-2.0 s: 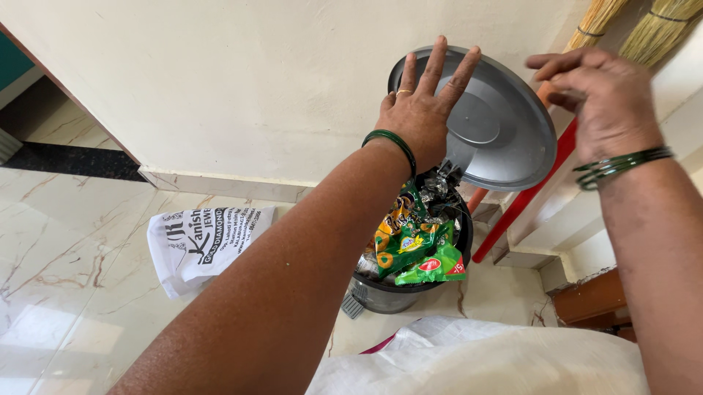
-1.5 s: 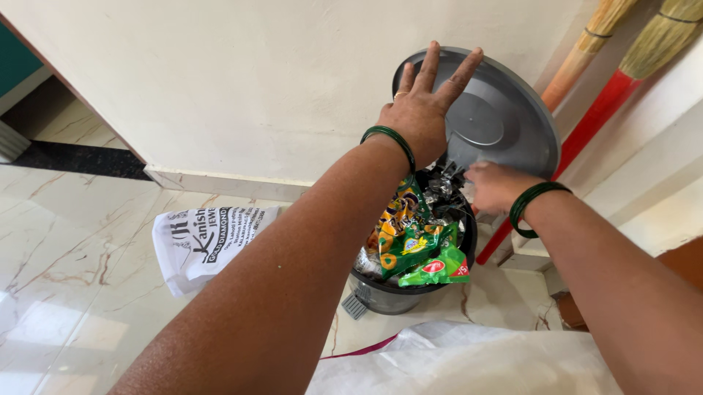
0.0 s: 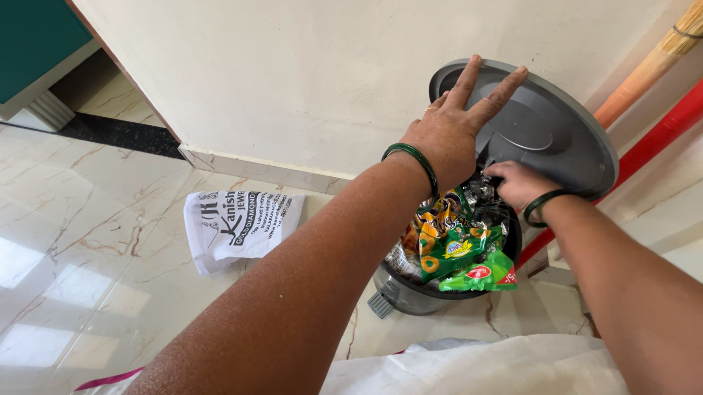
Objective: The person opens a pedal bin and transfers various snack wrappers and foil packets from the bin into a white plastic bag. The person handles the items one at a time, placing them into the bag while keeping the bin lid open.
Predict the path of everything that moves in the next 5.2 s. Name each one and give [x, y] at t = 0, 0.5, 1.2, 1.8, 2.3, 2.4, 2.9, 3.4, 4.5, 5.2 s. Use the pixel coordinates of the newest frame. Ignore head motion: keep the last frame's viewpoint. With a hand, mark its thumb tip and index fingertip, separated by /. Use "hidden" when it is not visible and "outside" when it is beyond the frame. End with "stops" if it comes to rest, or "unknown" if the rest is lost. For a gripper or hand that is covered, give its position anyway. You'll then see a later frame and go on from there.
grey pedal bin: [445, 261] [445, 261] [445, 261] [445, 261] [421, 252] [414, 242] [432, 235] [421, 239] [373, 256] [373, 256]
grey hinged bin lid: [524, 128] [518, 132] [502, 134] [475, 162] [464, 172] [454, 174] [477, 167] [453, 131] [351, 137] [381, 129]
left hand: [456, 155]/[524, 72] [443, 163]/[507, 87] [431, 192]/[471, 110] [409, 198]/[428, 140] [359, 220]/[336, 198] [353, 203]/[333, 203] [371, 204]/[370, 210] [358, 232]/[361, 235] [319, 215]/[276, 190] [354, 174]/[330, 115]
right hand: [494, 191]/[478, 174] [451, 167]/[451, 136] [446, 191]/[439, 156] [400, 253]/[400, 213] [406, 218]/[400, 166] [399, 228]/[389, 177] [422, 210]/[422, 154] [434, 189]/[419, 170] [416, 101]/[397, 112] [429, 171]/[421, 130]

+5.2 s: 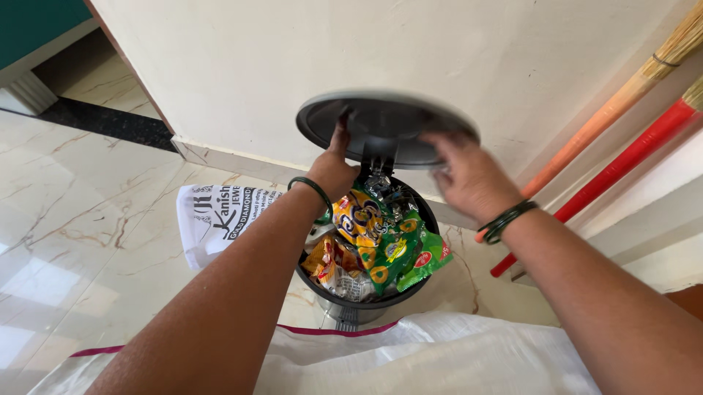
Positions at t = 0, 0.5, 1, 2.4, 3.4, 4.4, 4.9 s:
grey hinged bin lid: [387, 129] [388, 123] [392, 154] [372, 128] [375, 150] [367, 139] [367, 154]
white printed bag: [222, 219] [222, 219] [222, 219] [240, 204] [224, 201] [238, 196] [249, 205]
left hand: [356, 172]/[336, 112] [367, 136]/[338, 95] [338, 166]/[346, 160] [261, 226]/[268, 213] [253, 220]/[248, 198] [194, 132]/[176, 120] [201, 127]/[199, 123]
right hand: [432, 174]/[428, 133] [373, 278]/[350, 208] [349, 241]/[337, 205] [369, 162]/[355, 135] [367, 188]/[351, 158] [349, 191]/[342, 140] [332, 226]/[311, 175]

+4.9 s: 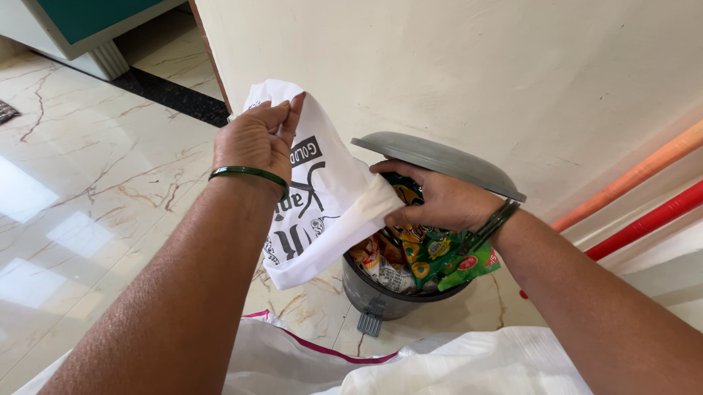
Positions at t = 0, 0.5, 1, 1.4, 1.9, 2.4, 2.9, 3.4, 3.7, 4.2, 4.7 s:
grey hinged bin lid: [439, 160] [458, 140] [451, 143] [450, 150] [447, 157] [437, 162] [440, 167] [454, 146] [449, 148] [449, 120] [448, 121]
white printed bag: [316, 192] [341, 209] [327, 198] [337, 208] [335, 203] [347, 205] [330, 207] [344, 199] [346, 205] [308, 210] [304, 180]
left hand: [281, 106]/[276, 103] [367, 173]/[323, 114] [312, 129]/[306, 135] [321, 130]/[316, 146] [303, 162]/[315, 149] [305, 201]/[339, 154] [278, 178]/[295, 121] [328, 194]/[323, 152] [300, 192]/[318, 149] [276, 178]/[286, 144] [262, 154]/[261, 114]
right hand: [389, 228]/[375, 172] [415, 132]/[403, 132] [400, 137]/[384, 135] [387, 174]/[380, 151] [418, 184]/[416, 179] [406, 215]/[388, 145] [416, 212]/[347, 184] [415, 198]/[393, 127] [410, 185]/[401, 129] [481, 114]/[505, 45] [501, 118]/[496, 80]

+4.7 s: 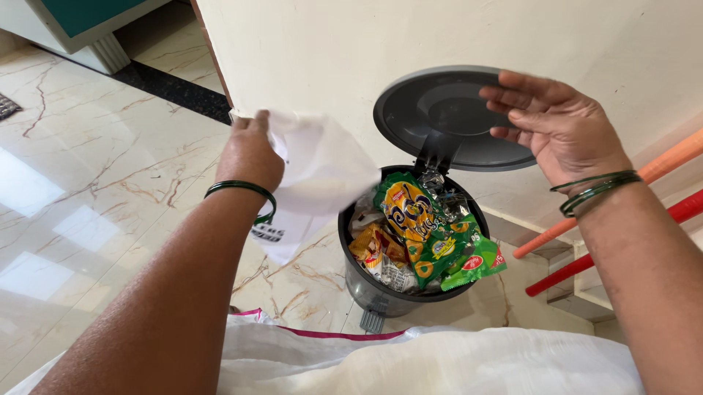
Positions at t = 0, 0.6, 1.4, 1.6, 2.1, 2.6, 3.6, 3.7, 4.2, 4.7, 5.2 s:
grey hinged bin lid: [457, 118] [451, 144] [437, 163] [437, 173] [451, 143] [449, 134] [456, 119] [457, 119] [453, 126] [446, 142] [445, 160]
white printed bag: [310, 179] [312, 206] [318, 286] stops
large green and yellow foil snack wrapper: [422, 223] [422, 223] [422, 223] [418, 228] [406, 223] [430, 177] [432, 175] [432, 173] [414, 172] [411, 192] [417, 213]
left hand: [266, 151]/[265, 110] [275, 185]/[270, 168] [358, 211]/[352, 191] [377, 191]/[377, 168] [382, 141]/[393, 115] [385, 156]/[381, 104] [386, 200]/[398, 162] [372, 186]/[393, 166] [343, 158]/[353, 146] [378, 169]/[381, 161] [390, 187]/[386, 181]
right hand: [512, 117]/[508, 76] [472, 213]/[441, 195] [469, 279]/[418, 201] [466, 263]/[402, 203] [434, 262]/[381, 224] [448, 180]/[435, 155] [481, 146]/[476, 133] [482, 146]/[476, 135] [481, 154]/[479, 150] [473, 173]/[465, 166] [417, 202]/[412, 178]

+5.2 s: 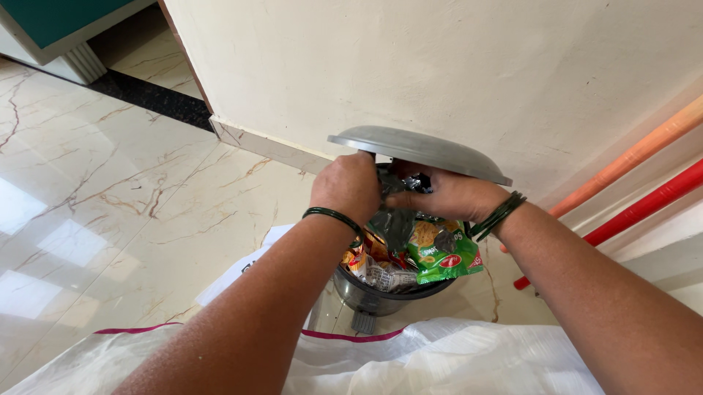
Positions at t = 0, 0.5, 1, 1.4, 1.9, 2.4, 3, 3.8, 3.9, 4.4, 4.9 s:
grey hinged bin lid: [422, 153] [423, 153] [438, 123] [431, 118] [428, 122] [429, 129] [428, 135] [427, 138] [423, 143] [426, 155] [429, 167]
large green and yellow foil snack wrapper: [393, 206] [402, 208] [404, 198] [401, 198] [400, 202] [399, 210] [361, 172] [369, 167] [377, 176] [390, 199] [390, 222]
left hand: [369, 182]/[364, 177] [399, 173]/[392, 178] [411, 152]/[393, 155] [409, 145]/[392, 155] [384, 138]/[374, 155] [407, 164]/[380, 172] [327, 115]/[325, 145] [317, 142]/[311, 144] [326, 158]/[326, 147] [362, 196]/[353, 183] [361, 208]/[356, 199]
right hand: [396, 196]/[391, 172] [411, 187]/[399, 183] [423, 159]/[411, 157] [420, 161]/[411, 162] [404, 152]/[399, 149] [409, 171]/[405, 165] [407, 172]/[412, 168] [433, 170]/[441, 156] [428, 183]/[424, 152] [407, 190]/[408, 170] [391, 202]/[402, 191]

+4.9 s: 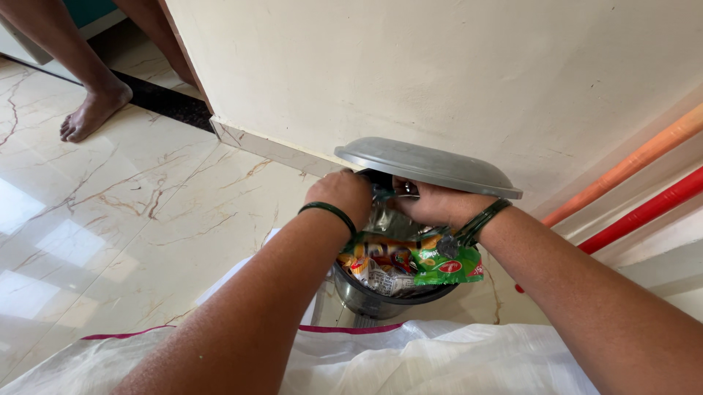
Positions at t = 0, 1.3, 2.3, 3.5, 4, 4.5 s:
grey hinged bin lid: [428, 167] [422, 159] [419, 155] [443, 120] [420, 140] [425, 146]
large green and yellow foil snack wrapper: [390, 223] [380, 219] [377, 215] [320, 149] [387, 202] [406, 224]
left hand: [361, 209]/[355, 200] [368, 188]/[359, 180] [364, 172]/[358, 170] [257, 154]/[245, 135] [327, 134]/[310, 152] [371, 208]/[324, 190]
right hand: [391, 203]/[402, 191] [378, 187]/[377, 172] [370, 189]/[365, 176] [476, 114]/[469, 126] [393, 166]/[393, 146] [456, 139]/[440, 133]

